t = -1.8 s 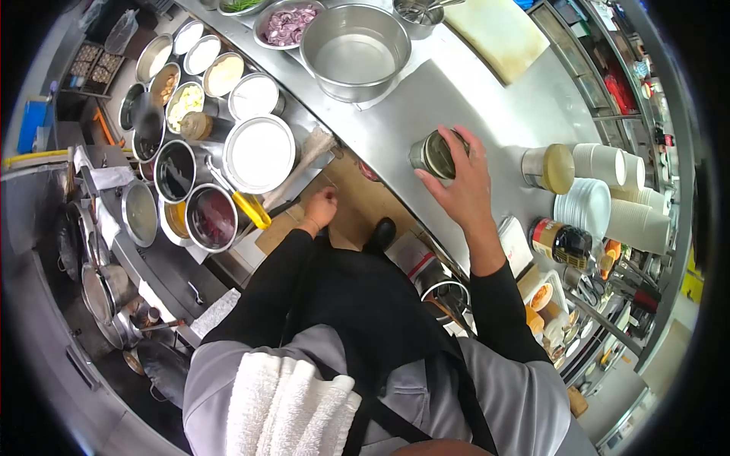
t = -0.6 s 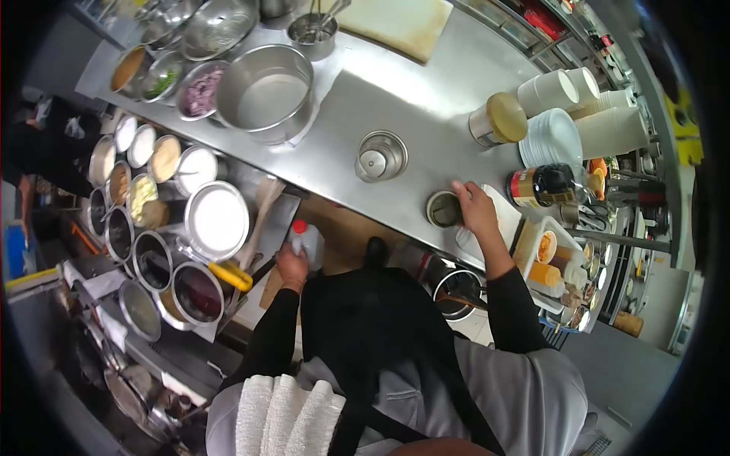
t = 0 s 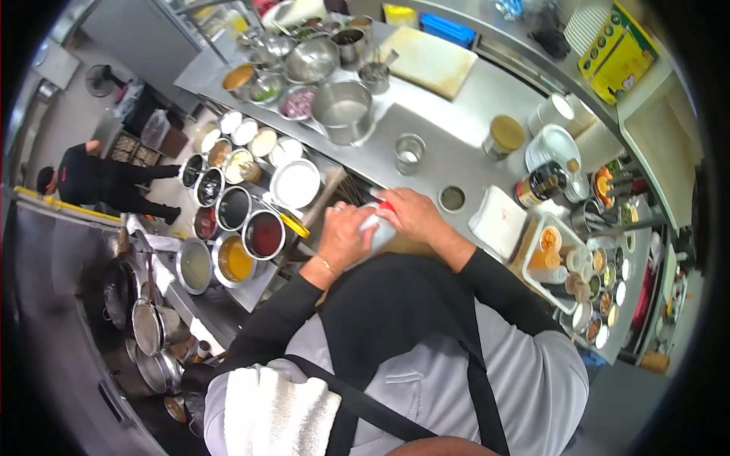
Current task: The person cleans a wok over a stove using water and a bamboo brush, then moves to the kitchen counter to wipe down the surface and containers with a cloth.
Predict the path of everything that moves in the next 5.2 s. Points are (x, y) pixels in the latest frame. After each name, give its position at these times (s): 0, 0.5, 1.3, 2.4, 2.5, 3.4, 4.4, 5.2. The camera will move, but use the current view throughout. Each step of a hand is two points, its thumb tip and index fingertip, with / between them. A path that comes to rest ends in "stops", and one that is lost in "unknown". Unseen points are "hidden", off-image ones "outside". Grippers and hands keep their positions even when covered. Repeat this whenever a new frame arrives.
translucent plastic jug: (378, 229) (381, 231) (386, 215) (368, 107) (370, 106) (376, 191) (362, 208) (367, 218)
red jug cap: (387, 209) (402, 212) (401, 200) (476, 239) (481, 240) (449, 174) (418, 190) (401, 205)
left hand: (374, 227)/(374, 212) (385, 225)/(388, 212) (383, 212)/(388, 196) (421, 136)/(419, 135) (423, 136)/(421, 136) (399, 164)/(403, 160) (379, 188)/(388, 179) (380, 207)/(386, 197)
right hand: (381, 213)/(383, 194) (404, 219)/(401, 201) (396, 210)/(396, 185) (473, 243)/(480, 230) (477, 245)/(483, 232) (435, 186)/(442, 160) (407, 201)/(418, 185) (398, 217)/(405, 193)

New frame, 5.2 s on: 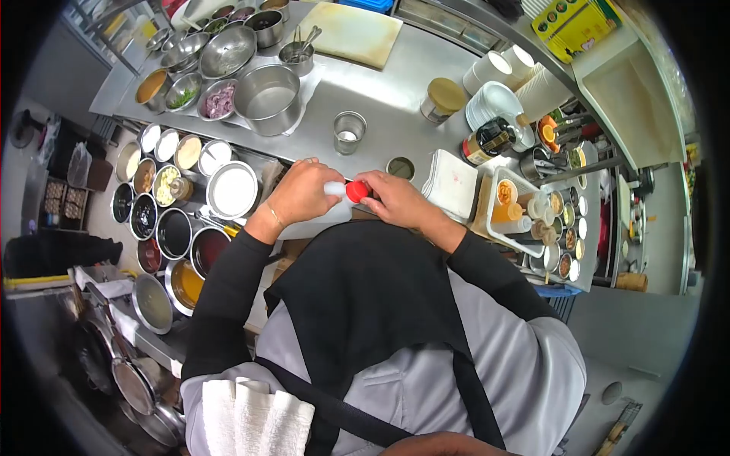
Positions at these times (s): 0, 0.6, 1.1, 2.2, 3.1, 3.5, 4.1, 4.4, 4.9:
green steel tumbler: (349, 132) (349, 132) (349, 132) (350, 128) (402, 148) outside hidden hidden hidden
green tumbler lid: (400, 170) (400, 170) (414, 180) (422, 184) hidden hidden hidden hidden hidden
translucent plastic jug: (323, 212) (346, 204) (396, 146) (408, 133) stops
red jug cap: (357, 192) (364, 187) (417, 112) (427, 108) stops
left hand: (336, 198)/(340, 186) (354, 200)/(355, 184) (404, 140)/(404, 120) (367, 143)/(338, 118) (340, 151)/(296, 26) unknown
right hand: (358, 205)/(360, 177) (368, 192)/(370, 174) (415, 194)/(419, 163) (417, 194)/(433, 167) (418, 193)/(434, 167) (416, 201)/(432, 175) (416, 203)/(435, 175) (418, 204)/(436, 176) (423, 204)/(442, 177)

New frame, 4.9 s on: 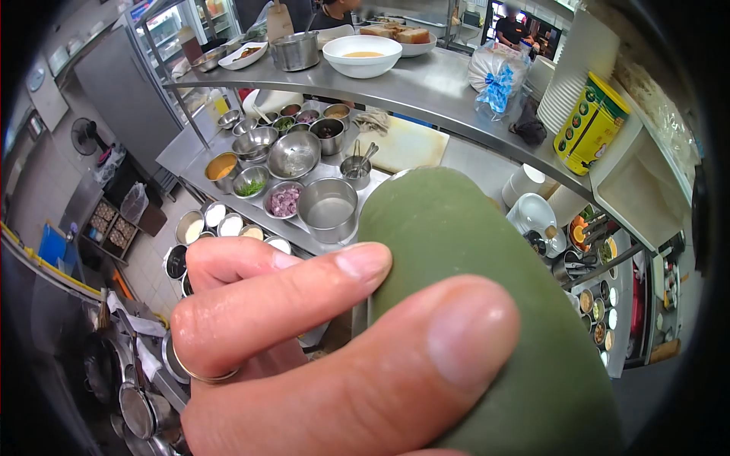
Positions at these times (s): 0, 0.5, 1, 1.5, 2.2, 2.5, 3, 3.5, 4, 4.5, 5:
green steel tumbler: (493, 313) (523, 390) (449, 434) (357, 325) (302, 348) (296, 356) (299, 343) (324, 341) (351, 335) (365, 311) hidden
green tumbler lid: hidden hidden (528, 266) (441, 305) (326, 345) (302, 359) (306, 342) (333, 339) (362, 331) (369, 307) hidden
right hand: (456, 317)/(476, 292) (463, 312)/(486, 287) (524, 283)/(547, 249) (419, 357)/(474, 287) (329, 375)/(350, 338) (317, 384)/(279, 348) (306, 368)/(298, 320) (342, 361)/(325, 321) (365, 352)/(360, 312) (404, 353)/(412, 324) (448, 392)/(460, 382)

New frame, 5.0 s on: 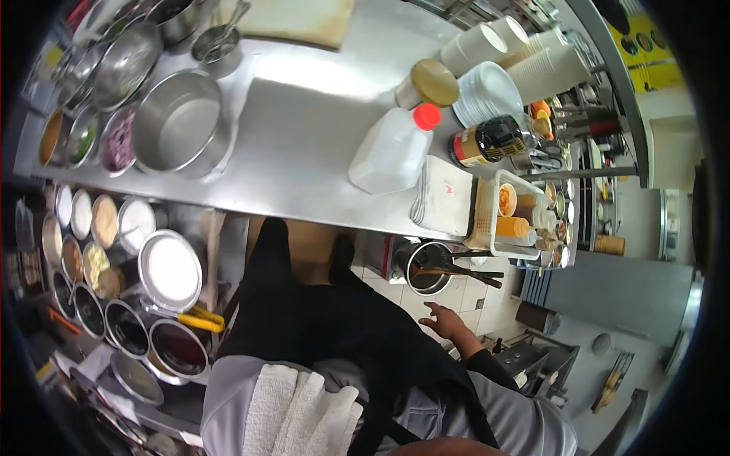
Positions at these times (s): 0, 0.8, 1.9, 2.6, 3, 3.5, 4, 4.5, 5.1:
translucent plastic jug: (391, 150) (403, 148) (303, 193) (314, 200) (301, 177) (294, 176) stops
red jug cap: (427, 116) (431, 117) (316, 163) (332, 171) (385, 156) (371, 201) stops
left hand: (291, 187)/(286, 184) (434, 176)/(429, 137) (292, 220)/(286, 198) (305, 217)/(305, 192) (293, 193)/(289, 167) (329, 307)/(333, 287) (358, 241)/(350, 235) (342, 237)/(332, 231) (331, 235)/(323, 220)
right hand: (420, 322)/(427, 303) (458, 133)/(474, 99) (333, 194)/(313, 165) (356, 185)/(342, 180) (384, 182)/(391, 160) (357, 283)/(359, 273) (403, 221)/(410, 214) (408, 227)/(413, 219) (408, 228)/(411, 220)

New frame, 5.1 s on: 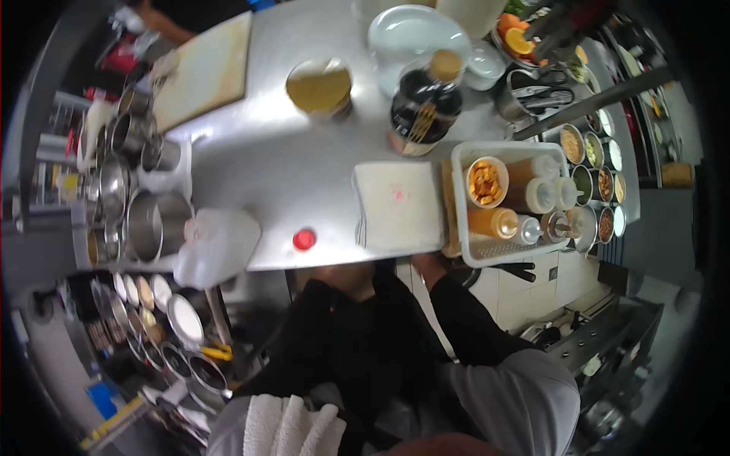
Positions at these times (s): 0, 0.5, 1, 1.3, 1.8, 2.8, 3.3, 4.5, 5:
white plate of battered food: hidden (328, 282) (293, 330) (274, 352) (218, 388) (200, 402) (205, 406) stops
steel saucepan: hidden hidden (373, 237) (364, 275) (346, 339) (222, 185) (212, 175) (193, 176) (189, 173)
left hand: (329, 257)/(320, 244) (307, 303)/(300, 303) (279, 355)/(272, 352) (262, 380)/(256, 378) (219, 415)/(214, 412) (219, 435)/(218, 432) (226, 439)/(224, 437) stops
right hand: (405, 232)/(411, 220) (408, 216)/(412, 208) (394, 236)/(396, 232) (387, 288)/(391, 292) (385, 350)/(390, 359) (257, 155)/(260, 160) (232, 135)/(237, 138) (195, 130)/(201, 134) (191, 126)/(193, 127)

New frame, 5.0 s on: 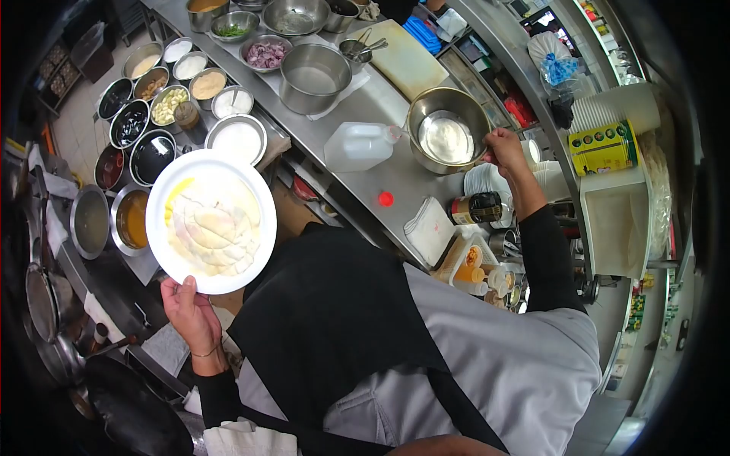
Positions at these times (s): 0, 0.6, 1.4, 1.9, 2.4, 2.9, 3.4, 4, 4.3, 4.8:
right hand: (485, 137)/(488, 139) (488, 132)/(491, 135) (487, 130)/(491, 132) (490, 130)/(493, 132) (493, 129)/(495, 132) stops

